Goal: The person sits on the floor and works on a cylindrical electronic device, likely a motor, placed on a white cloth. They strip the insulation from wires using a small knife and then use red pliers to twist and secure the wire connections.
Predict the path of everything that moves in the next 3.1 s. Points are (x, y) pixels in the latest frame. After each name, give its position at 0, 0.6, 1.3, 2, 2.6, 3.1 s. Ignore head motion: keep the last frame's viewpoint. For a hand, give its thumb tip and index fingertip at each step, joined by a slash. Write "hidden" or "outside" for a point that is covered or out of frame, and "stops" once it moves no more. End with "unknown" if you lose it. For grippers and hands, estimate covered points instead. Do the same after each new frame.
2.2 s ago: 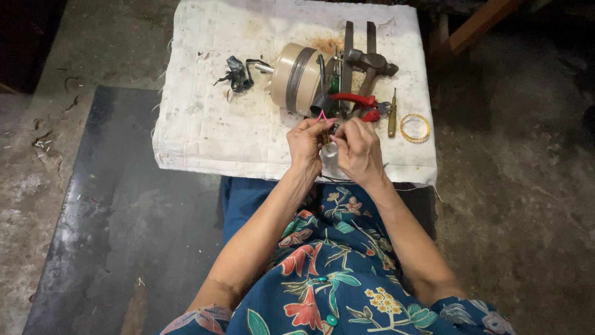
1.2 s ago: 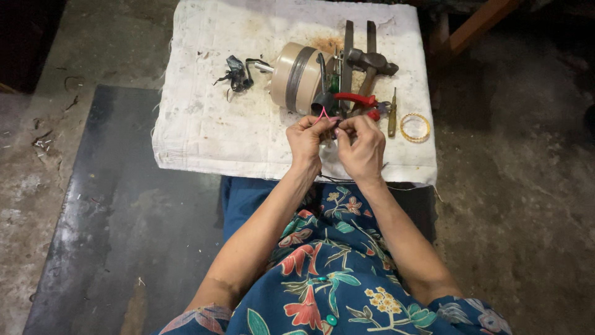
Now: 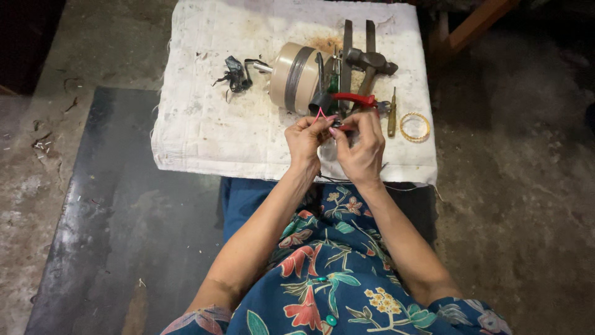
right hand: (334, 128)/(347, 124) (337, 129)/(344, 126) (338, 130)/(344, 128) (338, 129)/(343, 128) (338, 142)/(339, 138) (336, 143)/(354, 119)

